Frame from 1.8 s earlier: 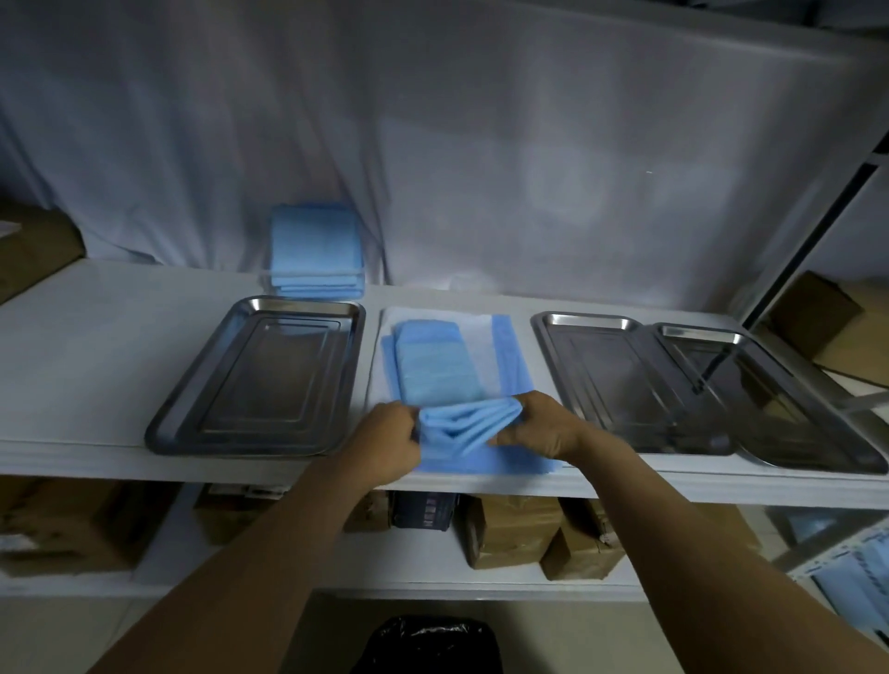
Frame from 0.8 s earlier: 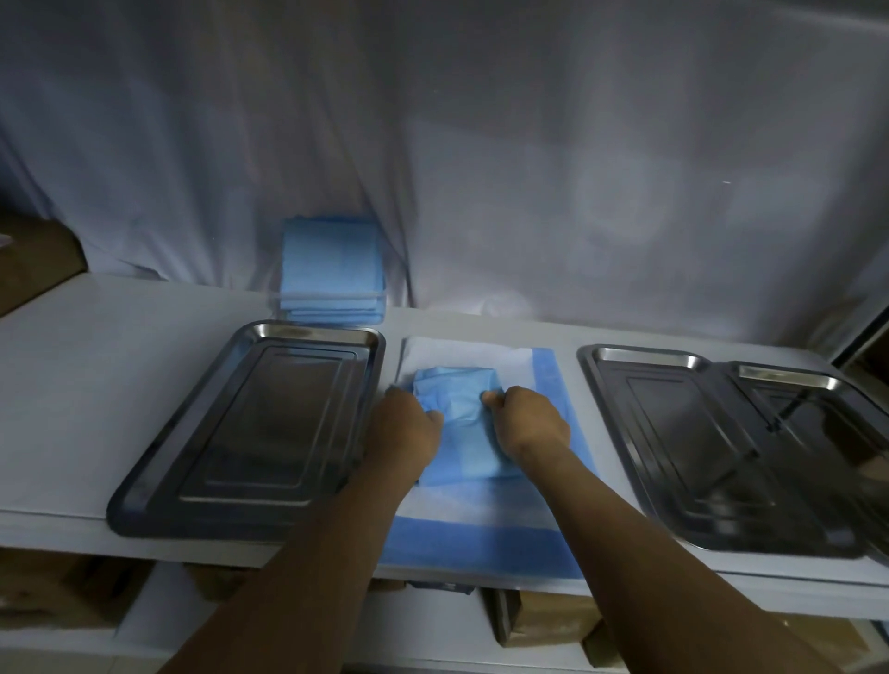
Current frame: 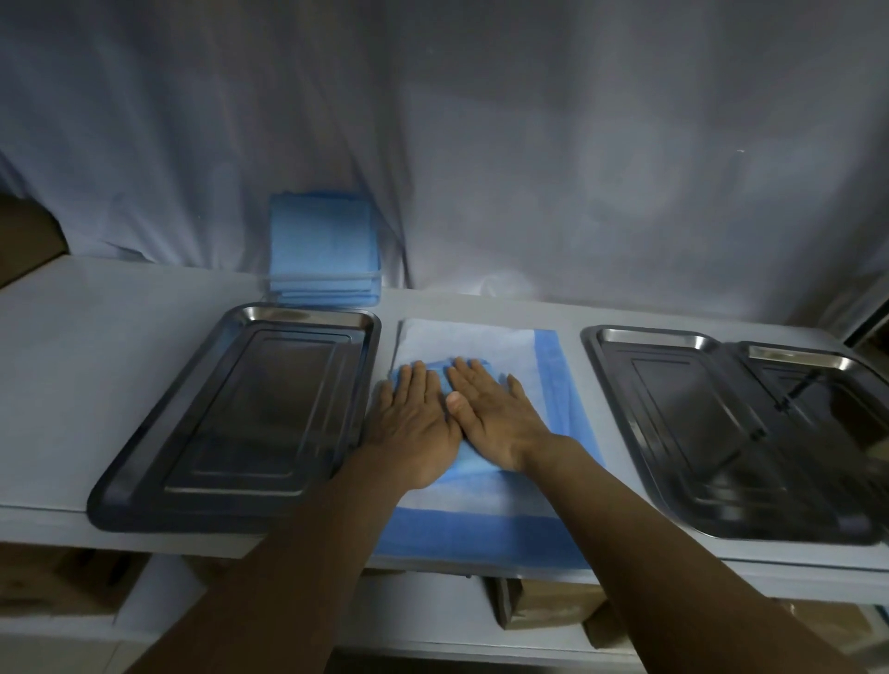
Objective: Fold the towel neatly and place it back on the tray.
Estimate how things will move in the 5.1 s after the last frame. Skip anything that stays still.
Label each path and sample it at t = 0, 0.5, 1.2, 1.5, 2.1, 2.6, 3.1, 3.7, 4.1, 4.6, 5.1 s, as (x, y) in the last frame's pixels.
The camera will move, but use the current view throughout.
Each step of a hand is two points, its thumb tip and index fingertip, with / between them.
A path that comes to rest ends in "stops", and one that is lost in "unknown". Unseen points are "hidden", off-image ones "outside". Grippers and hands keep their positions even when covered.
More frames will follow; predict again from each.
blue disposable towel: (453, 417) (455, 418) (483, 469) (486, 458) (471, 440) (471, 447) (477, 367) (447, 284) (450, 304) stops
left hand: (449, 404)/(429, 365) (488, 428)/(482, 410) (481, 522)/(474, 464) (457, 446)/(431, 454) (491, 473)/(463, 401) (482, 474)/(455, 403) (436, 373)/(447, 357) (428, 266)/(423, 277) (420, 293)/(425, 285) (434, 308)/(431, 292) (466, 356)/(467, 356)
right hand: (450, 394)/(449, 363) (491, 398)/(483, 388) (532, 486)/(522, 474) (511, 438)/(530, 448) (497, 402)/(515, 379) (484, 472)/(479, 395) (507, 328)/(494, 354) (475, 276)/(472, 262) (469, 287)/(469, 283) (443, 300)/(451, 285) (526, 352)/(514, 344)

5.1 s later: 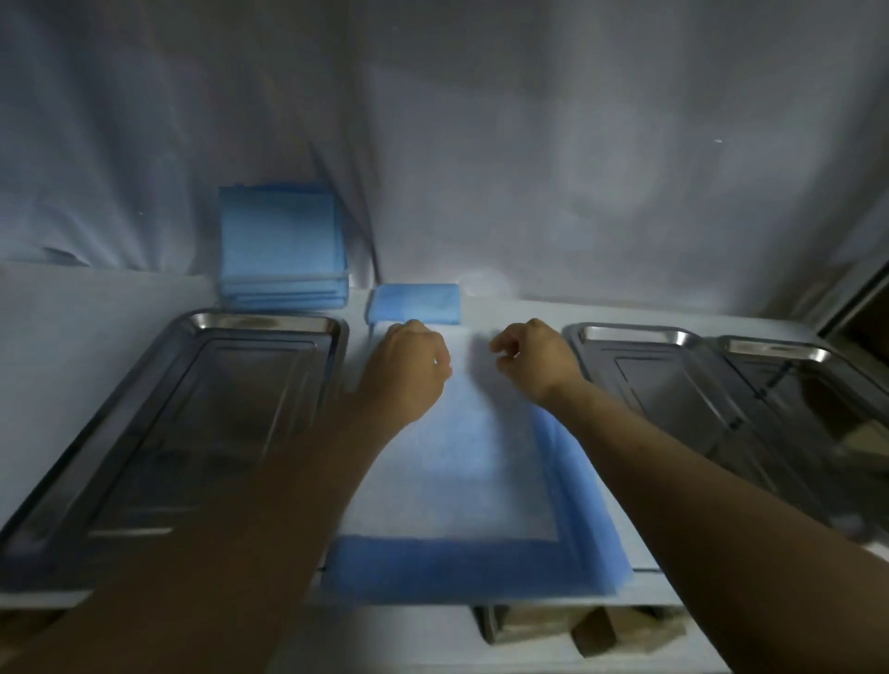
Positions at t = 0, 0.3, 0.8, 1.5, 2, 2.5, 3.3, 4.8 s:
blue disposable towel: (465, 452) (465, 452) (471, 445) (472, 452) (485, 449) (522, 449) (496, 610) (492, 105)
left hand: (441, 360)/(442, 360) (539, 530)/(523, 517) (504, 547)/(510, 558) (509, 539)/(509, 563) (467, 483)/(455, 450) (358, 367)/(399, 330) (406, 442)/(370, 361) unknown
right hand: (505, 354)/(492, 345) (536, 439)/(551, 445) (568, 488)/(588, 517) (567, 496)/(564, 502) (598, 413)/(599, 418) (672, 303)/(629, 270) (865, 345)/(834, 286) (842, 85)/outside

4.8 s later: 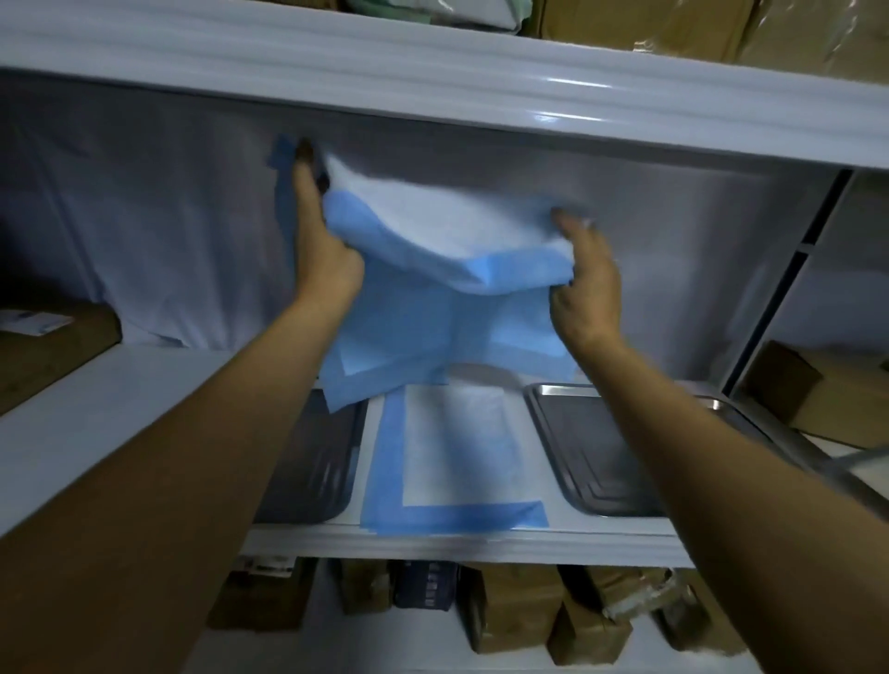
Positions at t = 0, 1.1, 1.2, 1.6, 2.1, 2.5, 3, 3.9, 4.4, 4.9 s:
blue disposable towel: (444, 278) (427, 482) (431, 476) (421, 475) (420, 476) (426, 469) (415, 464) (415, 455) stops
left hand: (350, 202)/(310, 138) (362, 410)/(342, 404) (365, 390)/(350, 395) (367, 394)/(360, 397) (379, 383)/(377, 386) (386, 379)/(383, 382) (404, 392)/(401, 380) (486, 561)/(506, 489) (487, 555)/(502, 496) (497, 498)/(495, 462)
right hand: (573, 272)/(566, 209) (571, 434)/(583, 439) (569, 420)/(574, 430) (519, 403)/(516, 415) (521, 394)/(527, 403) (524, 392)/(533, 395) (529, 397)/(527, 384) (548, 522)/(574, 552) (542, 506)/(576, 509) (556, 459)/(552, 464)

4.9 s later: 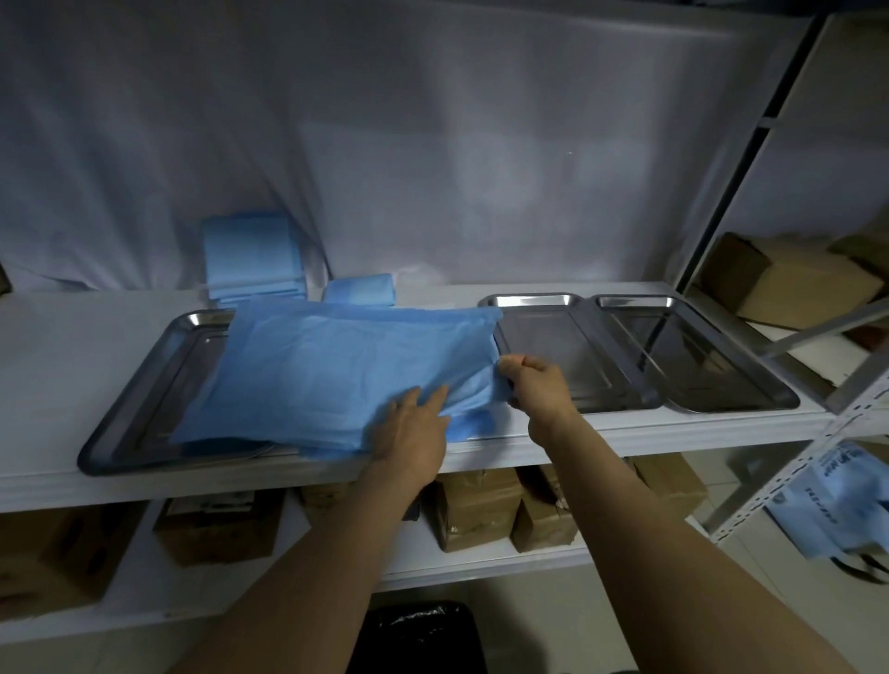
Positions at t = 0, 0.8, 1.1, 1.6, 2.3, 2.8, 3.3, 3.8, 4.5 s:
blue disposable towel: (356, 375) (352, 372) (351, 370) (313, 400) (414, 400) (394, 393) (401, 403) (403, 379) (415, 378)
left hand: (442, 411)/(441, 376) (417, 397)/(425, 369) (415, 373)/(420, 384) (375, 429)/(382, 437) (379, 438)/(396, 426) (328, 380)/(332, 388) (287, 389)/(282, 391) (314, 382)/(307, 388) (360, 403)/(355, 426)
right hand: (500, 366)/(494, 371) (507, 392)/(498, 393) (525, 397)/(513, 412) (468, 386)/(460, 396) (569, 337)/(569, 345) (434, 292)/(433, 301) (486, 396)/(504, 399) (477, 319)/(479, 315) (477, 361)/(483, 336)

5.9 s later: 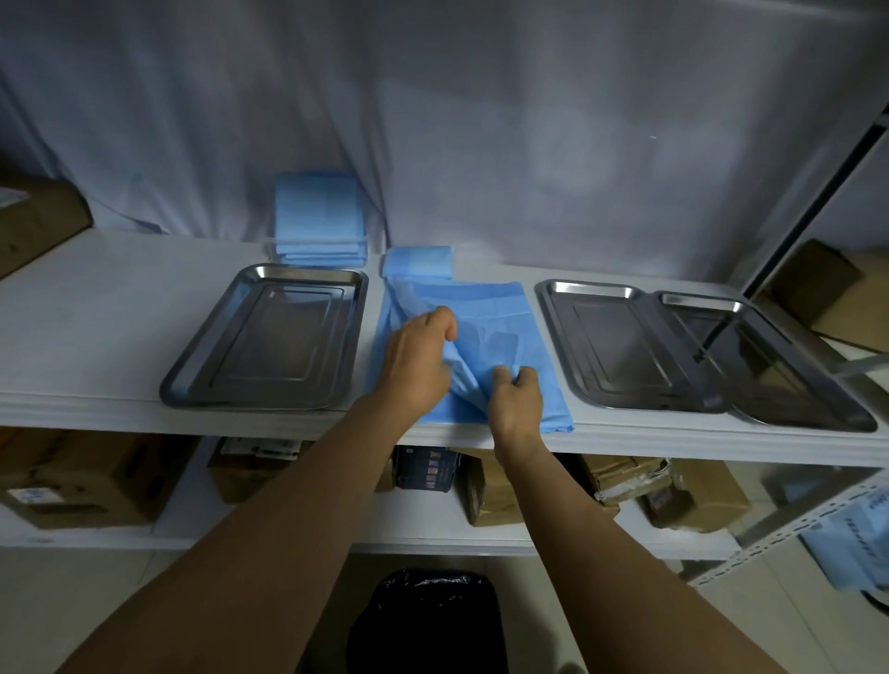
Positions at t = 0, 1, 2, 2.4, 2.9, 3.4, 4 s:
blue disposable towel: (475, 350) (467, 354) (466, 357) (467, 355) (467, 353) (457, 351) (467, 350)
left hand: (436, 360)/(448, 336) (370, 373)/(377, 371) (353, 377)/(358, 376) (393, 350)/(407, 379) (380, 379)/(392, 372) (379, 394)/(381, 393) (460, 392)/(467, 386)
right hand: (504, 366)/(499, 376) (506, 363)/(500, 370) (498, 365)/(495, 376) (479, 355)/(479, 361) (457, 410)/(456, 388) (549, 415)/(554, 393) (553, 426)/(550, 356)

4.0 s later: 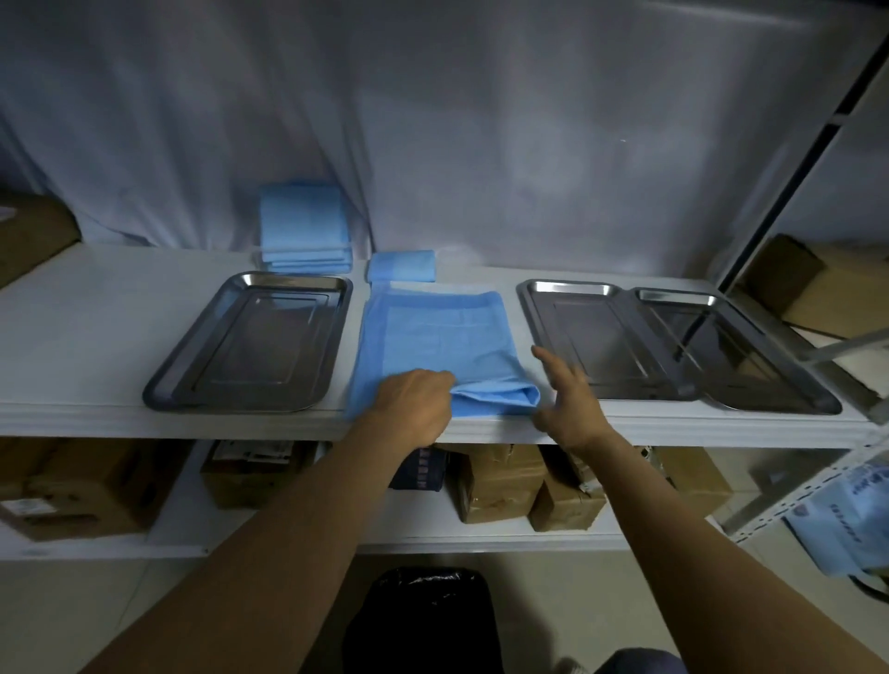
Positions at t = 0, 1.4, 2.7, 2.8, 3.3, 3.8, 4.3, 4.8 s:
left hand: (442, 388)/(450, 382) (373, 347)/(362, 345) (434, 339)/(415, 314) (455, 354)/(445, 322) (451, 385)/(449, 345) (417, 376)/(424, 375) (409, 332)/(391, 313) (457, 362)/(447, 328)
right hand: (532, 417)/(528, 352) (505, 323)/(515, 337) (471, 328)/(496, 306) (455, 335)/(468, 306) (473, 372)/(462, 343) (507, 377)/(505, 373) (510, 327)/(518, 338) (454, 350)/(455, 327)

